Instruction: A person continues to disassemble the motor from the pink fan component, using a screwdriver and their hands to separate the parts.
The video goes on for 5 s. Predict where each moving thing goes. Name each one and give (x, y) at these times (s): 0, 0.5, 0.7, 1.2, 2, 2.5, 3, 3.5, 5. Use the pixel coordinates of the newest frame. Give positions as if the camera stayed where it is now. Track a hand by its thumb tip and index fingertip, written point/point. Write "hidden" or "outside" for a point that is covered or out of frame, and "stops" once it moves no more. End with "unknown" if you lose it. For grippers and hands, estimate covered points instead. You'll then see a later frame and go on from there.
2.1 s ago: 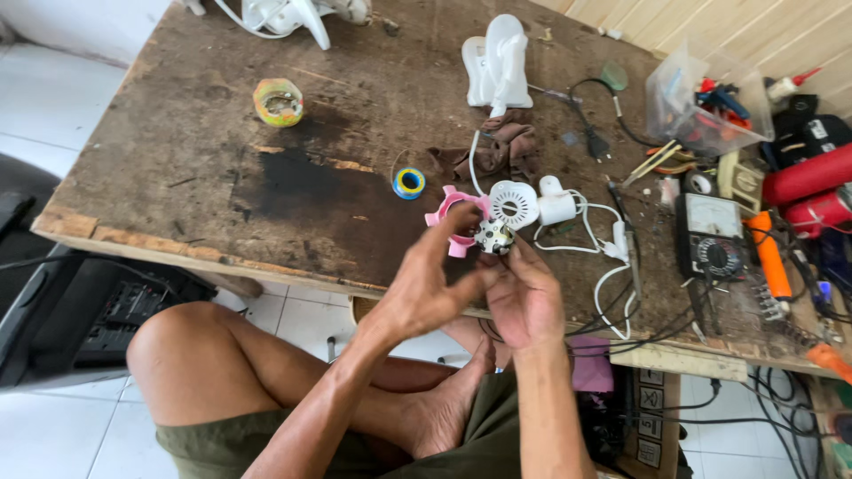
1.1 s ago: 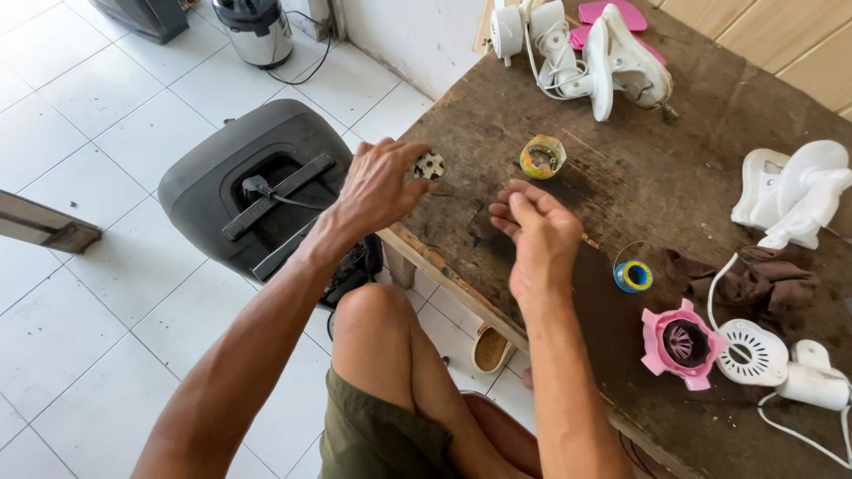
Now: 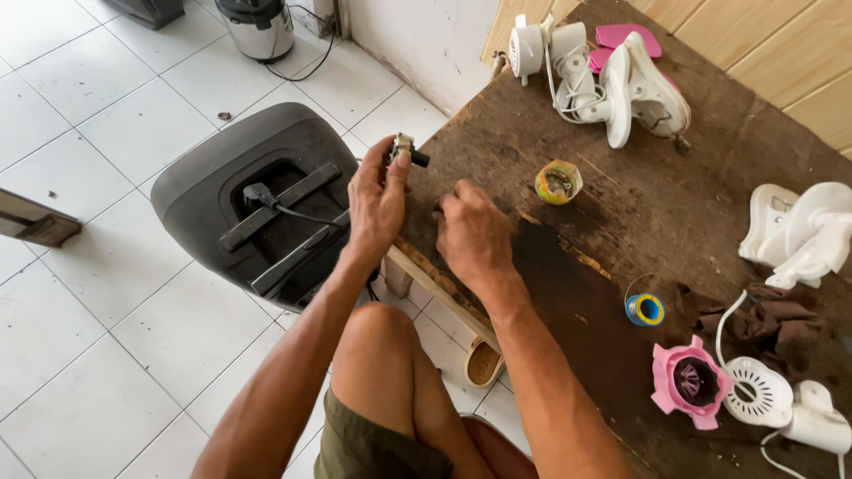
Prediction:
small metal fan motor with black shaft: (405, 150) (412, 155) (410, 154) (409, 155) (411, 155) (416, 156) (415, 157) (416, 157) outside
left hand: (401, 154)/(395, 140) (419, 164)/(402, 140) (419, 165)/(401, 140) (416, 162)/(398, 139) (420, 164)/(402, 141) (421, 164)/(403, 139) (422, 165)/(403, 140) (423, 163)/(404, 138) outside
right hand: (438, 218)/(442, 215) (446, 216)/(444, 215) (462, 204)/(459, 197) (453, 212)/(450, 218) (546, 163)/(543, 170) (567, 176)/(565, 178) (562, 182)/(561, 183) (564, 180)/(560, 176) outside

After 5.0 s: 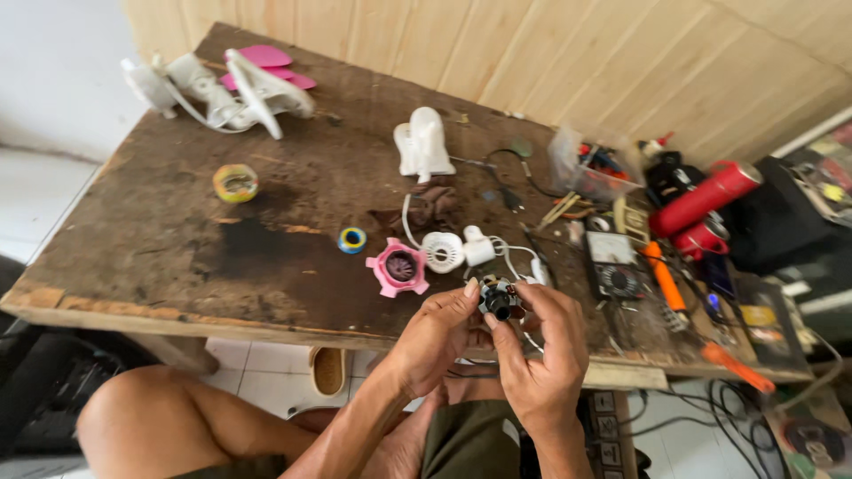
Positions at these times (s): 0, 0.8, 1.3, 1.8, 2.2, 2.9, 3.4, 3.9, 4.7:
small metal fan motor with black shaft: (498, 298) (573, 323) (535, 315) (538, 313) (546, 312) (525, 320) (510, 317) (492, 315) (418, 320)
left hand: (475, 285)/(504, 301) (544, 327)/(556, 358) (519, 332)/(532, 313) (507, 318)/(536, 342) (517, 316)/(535, 298) (503, 318)/(517, 318) (496, 333)/(502, 294) (493, 341)/(492, 296) (426, 327)/(424, 312)
right hand: (494, 314)/(521, 287) (574, 356)/(602, 309) (545, 352)/(562, 293) (541, 339)/(557, 298) (548, 340)/(576, 296) (539, 347)/(560, 302) (519, 342)/(533, 314) (507, 332)/(512, 309) (545, 326)/(549, 310)

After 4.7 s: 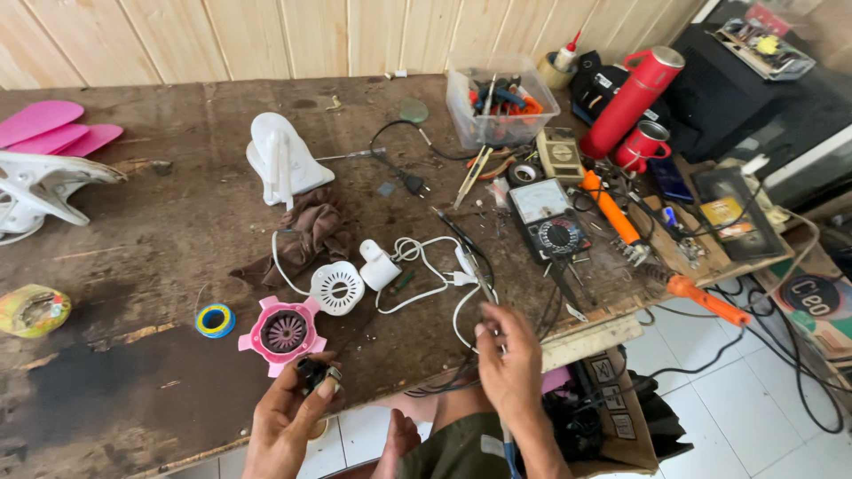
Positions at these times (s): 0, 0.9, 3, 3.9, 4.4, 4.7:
small metal fan motor with black shaft: (318, 377) (331, 373) (204, 407) (198, 406) (179, 216) outside
long screwdriver: hidden hidden (356, 476) (313, 162) (334, 93) (310, 74)
brown cloth rag: (306, 239) (306, 239) (306, 239) (304, 234) (269, 191) (216, 258)
left hand: (328, 385)/(327, 359) (358, 378)/(333, 346) (170, 404)/(206, 383) (237, 380)/(240, 378) (249, 224)/(165, 113) (89, 210)/(75, 235)
right hand: (481, 328)/(482, 306) (489, 189)/(494, 168) outside (324, 203)/(321, 204) (273, 110)/(266, 103) (248, 115)/(245, 106)

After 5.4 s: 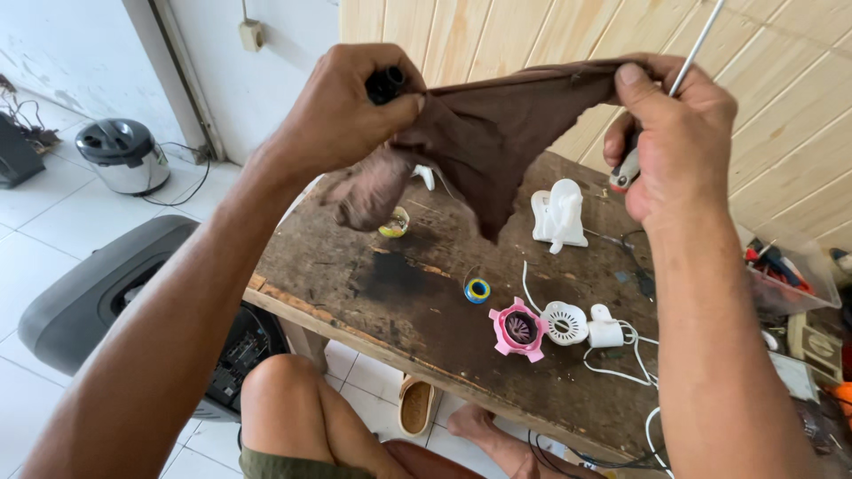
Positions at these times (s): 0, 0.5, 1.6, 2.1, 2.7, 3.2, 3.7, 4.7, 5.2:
small metal fan motor with black shaft: (386, 84) (456, 267) hidden hidden (380, 158) (415, 209) (422, 274) stops
long screwdriver: (675, 88) (703, 87) (689, 105) (764, 182) (594, 219) (546, 238) (469, 261) (503, 313) (468, 368)
brown cloth rag: (486, 140) (568, 197) (506, 126) (511, 105) (391, 292) (423, 288) (431, 282) (435, 272) (435, 272)
blue and yellow solder spool: (477, 290) (477, 290) (477, 290) (477, 290) (477, 290) (477, 290) (484, 293) (509, 282) (509, 282)
left hand: (411, 99)/(417, 104) (477, 262)/(479, 231) unknown
right hand: (621, 68)/(624, 69) (649, 29)/(677, 71) (697, 25)/(701, 35) (736, 181)/(736, 62) (550, 218)/(550, 225) (514, 241)/(524, 244) (479, 298)/(485, 278) (488, 366)/(492, 338) (482, 418)/(483, 399)

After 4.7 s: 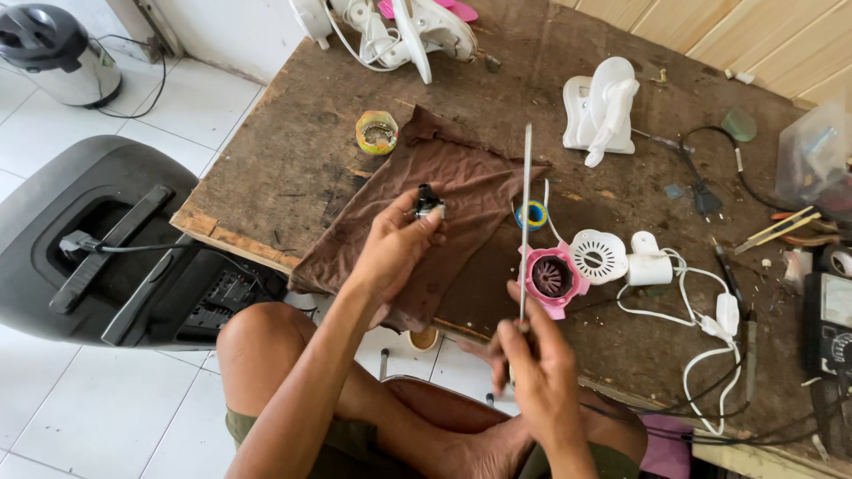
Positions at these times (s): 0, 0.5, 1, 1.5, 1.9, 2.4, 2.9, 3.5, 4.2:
small metal fan motor with black shaft: (426, 204) (425, 209) (413, 211) (405, 211) (397, 210) (397, 208) (406, 210) stops
long screwdriver: (524, 259) (478, 328) (476, 328) (465, 318) (501, 319) (483, 321) (482, 319) (459, 328) (456, 325)
left hand: (436, 214)/(440, 196) (418, 203)/(426, 196) (394, 187)/(419, 214) (387, 185)/(417, 209) (378, 183)/(409, 208) (373, 180)/(410, 205) (394, 186)/(417, 206) (389, 185)/(414, 212) (400, 195)/(419, 204)
right hand: (503, 329)/(509, 290) (495, 390)/(497, 365) (496, 398)/(497, 369) (491, 398)/(491, 372) (515, 394)/(520, 366) (501, 398)/(504, 370) (505, 395)/(509, 370) (483, 392)/(482, 368) (484, 389)/(477, 366)

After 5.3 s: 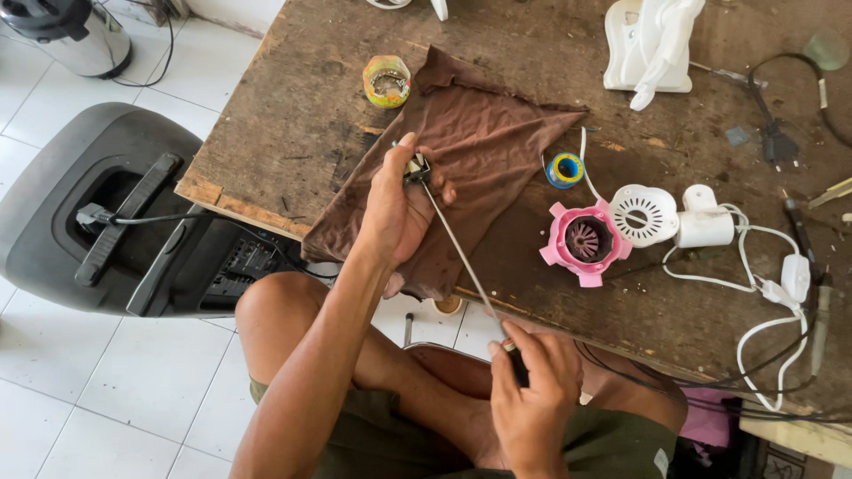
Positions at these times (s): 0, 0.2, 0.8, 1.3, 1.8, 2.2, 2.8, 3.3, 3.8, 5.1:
long screwdriver: (473, 277) (479, 294) (481, 291) (485, 278) (477, 284) (474, 291) (484, 298) (485, 292) (479, 290) (472, 308)
left hand: (412, 137)/(423, 155) (408, 137)/(423, 153) (411, 138)/(432, 159) (410, 137)/(430, 157) (420, 145)/(441, 168) (415, 142)/(437, 166) (415, 142)/(439, 165) (420, 144)/(443, 168) stops
right hand: (493, 347)/(500, 328) (518, 357)/(516, 332) (521, 364)/(526, 333) (509, 349)/(533, 332) (501, 353)/(507, 355) (517, 356)/(484, 368) (530, 365)/(526, 345) (505, 362)/(523, 346) (501, 360)/(504, 369) (507, 370)/(480, 385)

